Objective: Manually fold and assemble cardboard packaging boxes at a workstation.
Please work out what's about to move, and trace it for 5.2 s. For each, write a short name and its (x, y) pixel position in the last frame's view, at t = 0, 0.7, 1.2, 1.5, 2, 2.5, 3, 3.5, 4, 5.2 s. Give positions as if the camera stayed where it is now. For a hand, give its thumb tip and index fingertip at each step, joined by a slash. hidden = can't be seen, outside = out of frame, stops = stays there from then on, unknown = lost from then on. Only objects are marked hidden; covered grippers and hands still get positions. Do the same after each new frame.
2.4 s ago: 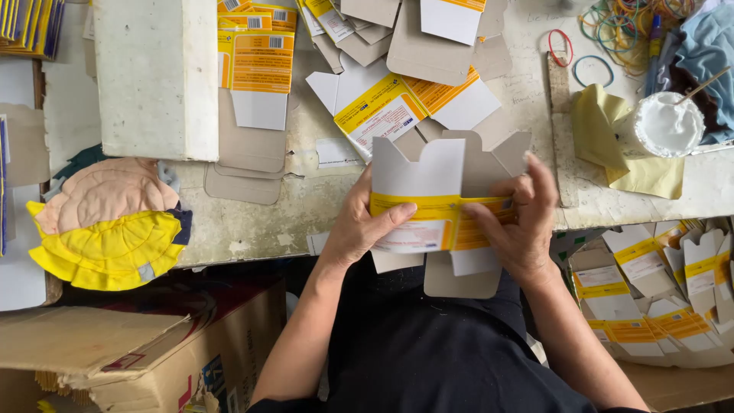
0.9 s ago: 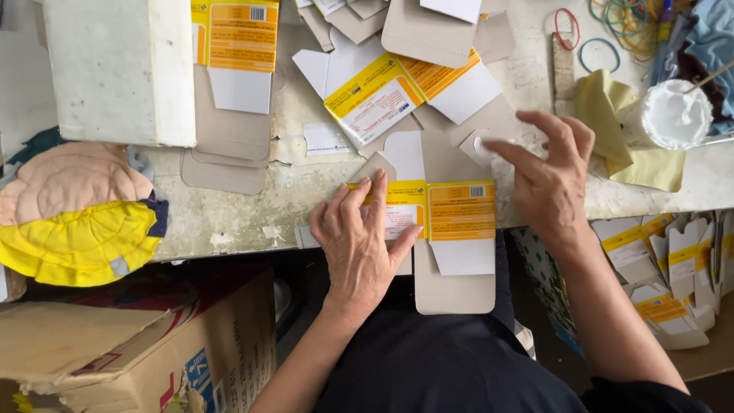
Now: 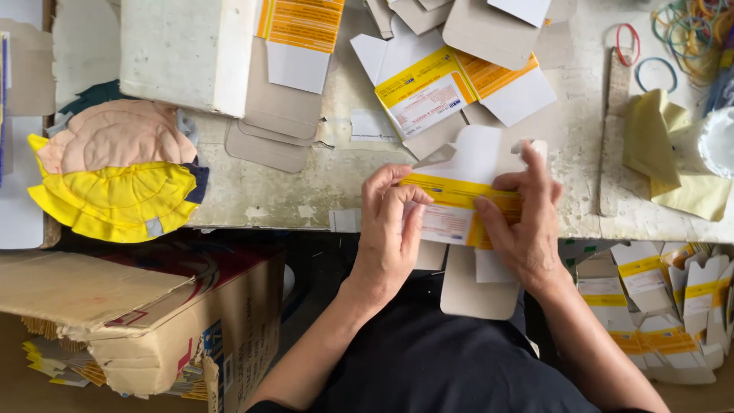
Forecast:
yellow and white cardboard box: (470, 218) (478, 247) (452, 241) (443, 244) (401, 187) (311, 10) (271, 15) stops
yellow and white cardboard box: (493, 14) (493, 14) (493, 14) (493, 14) (493, 14) (493, 14) outside (480, 190) (479, 245) (488, 227)
white rectangular block: (188, 34) (188, 34) (188, 34) (188, 34) (188, 34) outside outside (187, 11) stops
left hand: (430, 210)/(419, 197) (438, 219)/(443, 214) (420, 212)/(404, 202) (431, 217)/(428, 180) (319, 132)/(276, 69) (212, 15)/outside (244, 39)/outside (430, 157)/(384, 76) (398, 171)/(426, 201) (455, 232)/(431, 174)
right hand: (486, 204)/(529, 152) (578, 197)/(642, 166) (488, 185)/(507, 140) (476, 174)/(478, 133) (467, 143)/(515, 34) outside outside (509, 214)/(626, 100) (489, 287)/(556, 160) outside

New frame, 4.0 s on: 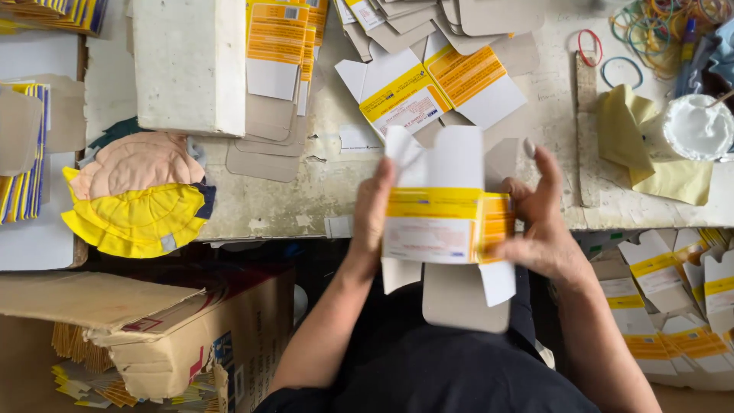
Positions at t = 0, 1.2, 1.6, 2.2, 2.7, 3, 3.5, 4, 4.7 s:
yellow and white cardboard box: (459, 227) (469, 213) (458, 213) (456, 215) (457, 214) (463, 215) (477, 235) (449, 230) (426, 239)
left hand: (385, 170)/(415, 197) (446, 225)/(419, 173) (443, 218)/(412, 175) (443, 219)/(412, 193) (416, 200)/(420, 190) (429, 213)/(437, 196) (433, 210)/(434, 208) (417, 202)/(405, 189) (395, 227)/(375, 183)
right hand: (480, 272)/(527, 148) (731, 172)/(713, 140) (545, 162)/(519, 161) (468, 177)/(437, 160) (474, 196)/(524, 137) (499, 188)/(519, 150) (546, 171)/(585, 131) (477, 169)/(477, 135) (477, 165)/(470, 139)

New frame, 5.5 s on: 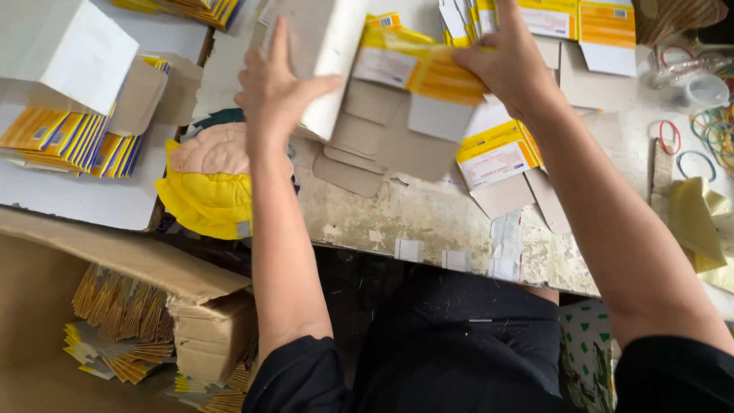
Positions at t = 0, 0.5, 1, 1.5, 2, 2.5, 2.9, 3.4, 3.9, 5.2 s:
yellow and white cardboard box: (415, 83) (373, 83) stops
yellow and white cardboard box: (528, 147) (528, 147) (530, 200) (529, 225) (527, 239) (523, 263) (536, 267) (504, 255) (504, 253) (514, 264)
left hand: (337, 87)/(276, 18) (347, 86)/(286, 24) (469, 199)/(436, 149) (486, 209)/(471, 149) (502, 199)/(498, 177) (489, 240)/(488, 238) (498, 243)/(489, 187) (466, 237)/(472, 207) (496, 261)/(471, 209) (486, 247)/(498, 227)
right hand: (453, 57)/outside (464, 118)/(513, 29) (555, 238)/(644, 164) (535, 275)/(631, 211) (581, 282)/(638, 231) (552, 241)/(613, 206) (571, 256)/(652, 202) outside (592, 225)/(567, 211) (542, 237)/(576, 198)

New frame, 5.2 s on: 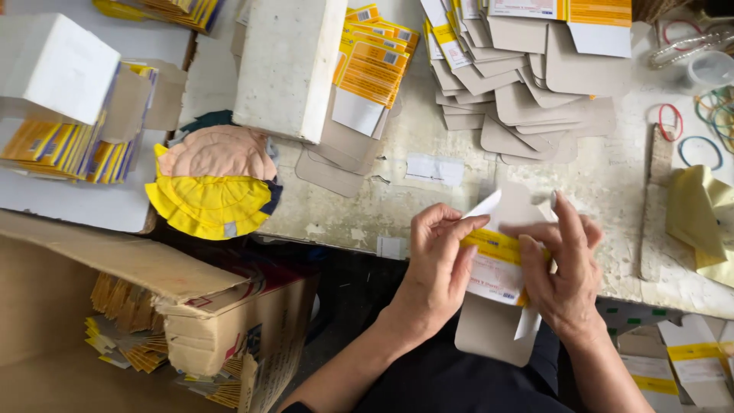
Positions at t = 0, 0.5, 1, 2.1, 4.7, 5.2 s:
yellow and white cardboard box: (502, 266) (515, 287) (502, 294) (428, 201) (380, 72) (380, 72)
yellow and white cardboard box: (562, 17) (562, 17) (562, 17) (562, 17) (548, 157) (553, 154)
left hand: (473, 248)/(483, 227) (479, 249)/(481, 249) (468, 252)/(468, 248) (374, 168)/(346, 125) unknown
right hand: (534, 238)/(565, 197) (592, 236)/(662, 205) (551, 240)/(589, 193) (475, 174)/(508, 88) (561, 194)/(645, 140) (564, 191)/(649, 137)

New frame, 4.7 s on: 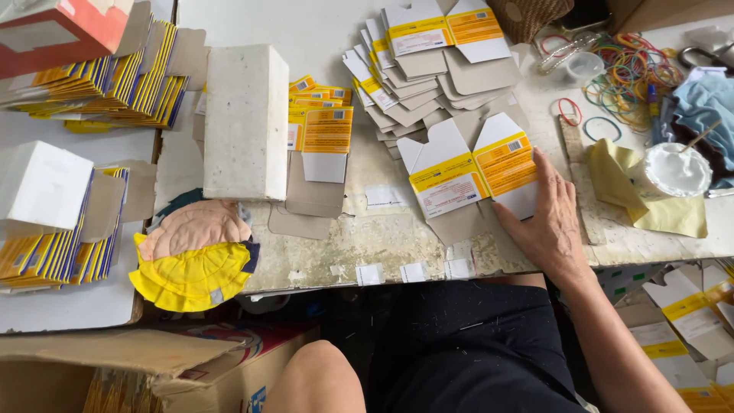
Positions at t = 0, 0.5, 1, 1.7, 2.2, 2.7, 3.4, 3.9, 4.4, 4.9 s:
yellow and white cardboard box: (478, 181) (482, 177) (479, 179) (483, 181) (504, 191) (487, 251) (486, 273) (488, 265) (488, 273) (484, 274)
right hand: (500, 209)/(545, 150) (501, 207)/(547, 147) (501, 208)/(547, 148) (502, 210)/(550, 150) (524, 225)/(594, 163) (528, 285)/(572, 215) (502, 250)/(539, 196) (659, 218)/(649, 194) (572, 226)/(549, 214) (553, 227)/(526, 226)

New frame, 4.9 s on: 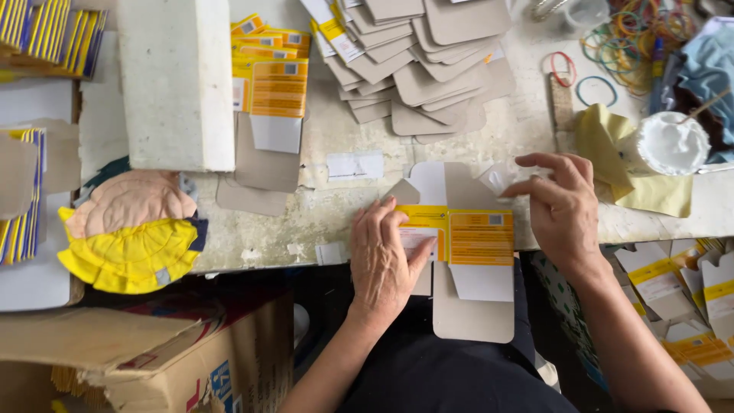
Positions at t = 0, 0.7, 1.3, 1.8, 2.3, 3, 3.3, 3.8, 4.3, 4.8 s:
yellow and white cardboard box: (445, 239) (451, 237) (455, 256) (436, 255) (415, 241) (282, 89) (262, 92) stops
yellow and white cardboard box: outside outside outside outside outside outside outside (431, 27) (442, 163) (443, 229)
white rectangular block: (175, 76) (175, 76) (175, 76) (175, 76) (175, 76) (169, 56) (181, 74) stops
left hand: (433, 238)/(399, 209) (402, 230)/(397, 215) (403, 237)/(406, 231) (400, 237)/(386, 225) (360, 224)/(346, 181) (209, 99)/(97, 33) (233, 123)/(156, 63) (233, 118)/(158, 67) (403, 176)/(378, 128) (411, 204)/(410, 226)
right hand: (525, 187)/(496, 186) (463, 220)/(500, 165) (521, 199)/(559, 159) (454, 194)/(445, 154) (452, 170)/(455, 131) (308, 58)/outside (292, 33)/outside (451, 63)/outside (479, 194)/(548, 111) (479, 180)/(497, 136)

